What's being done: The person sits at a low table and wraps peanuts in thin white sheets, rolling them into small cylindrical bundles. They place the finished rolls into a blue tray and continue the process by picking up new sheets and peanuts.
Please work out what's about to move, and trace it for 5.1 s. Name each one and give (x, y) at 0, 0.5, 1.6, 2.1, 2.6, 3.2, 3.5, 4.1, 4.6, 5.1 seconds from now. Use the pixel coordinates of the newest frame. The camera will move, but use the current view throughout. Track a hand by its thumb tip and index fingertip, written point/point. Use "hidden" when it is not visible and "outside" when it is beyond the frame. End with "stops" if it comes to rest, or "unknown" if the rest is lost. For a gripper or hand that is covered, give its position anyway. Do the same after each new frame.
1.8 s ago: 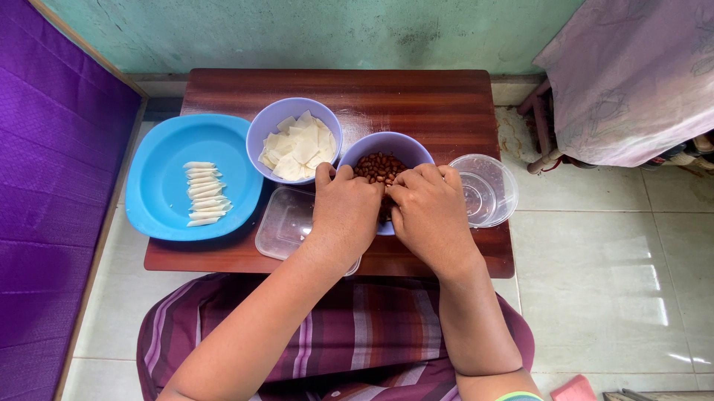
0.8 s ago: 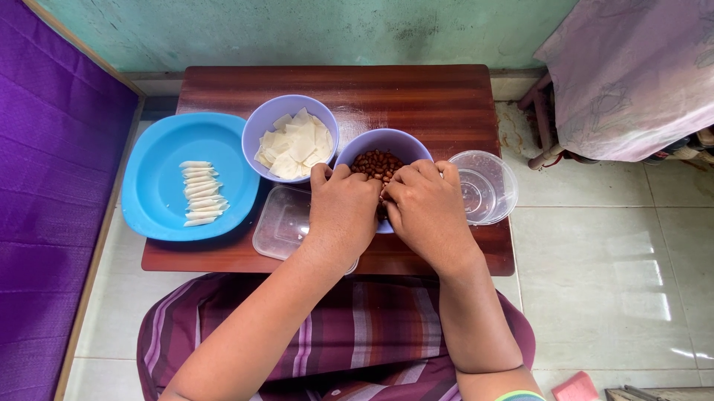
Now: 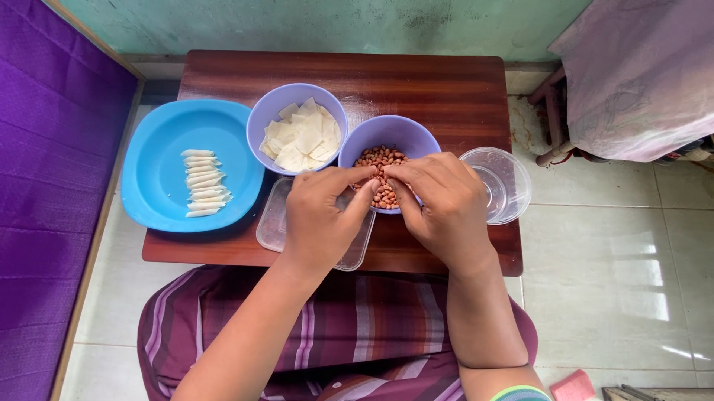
reddish-brown peanut: (380, 174) (378, 197) (419, 249) (408, 244) (406, 236) (395, 237) (394, 238) (392, 233) stops
left hand: (376, 185)/(379, 174) (375, 204)/(376, 192) (418, 257)/(423, 246) (401, 241)/(401, 233) (405, 238)/(402, 228) (390, 239)/(390, 233) stops
right hand: (394, 176)/(387, 171) (382, 196)/(379, 199) (415, 245)/(421, 249) (415, 242)/(419, 250) (407, 236)/(414, 237) (400, 239)/(401, 242) (397, 240)/(400, 241) (394, 234)/(399, 237) stops

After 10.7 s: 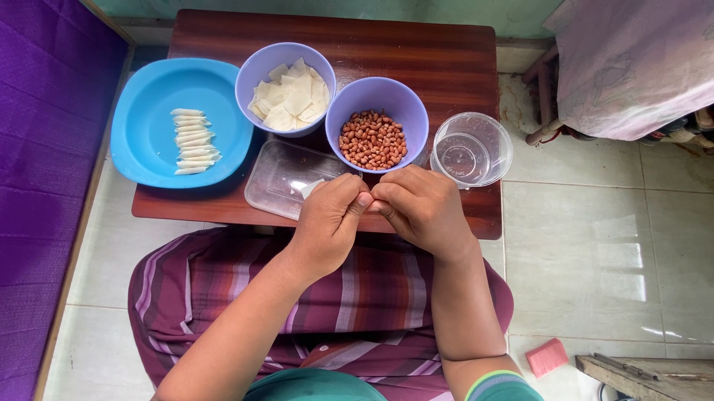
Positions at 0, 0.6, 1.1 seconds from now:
left hand: (369, 187)/(368, 210) (376, 191)/(371, 210) (374, 197)/(375, 190)

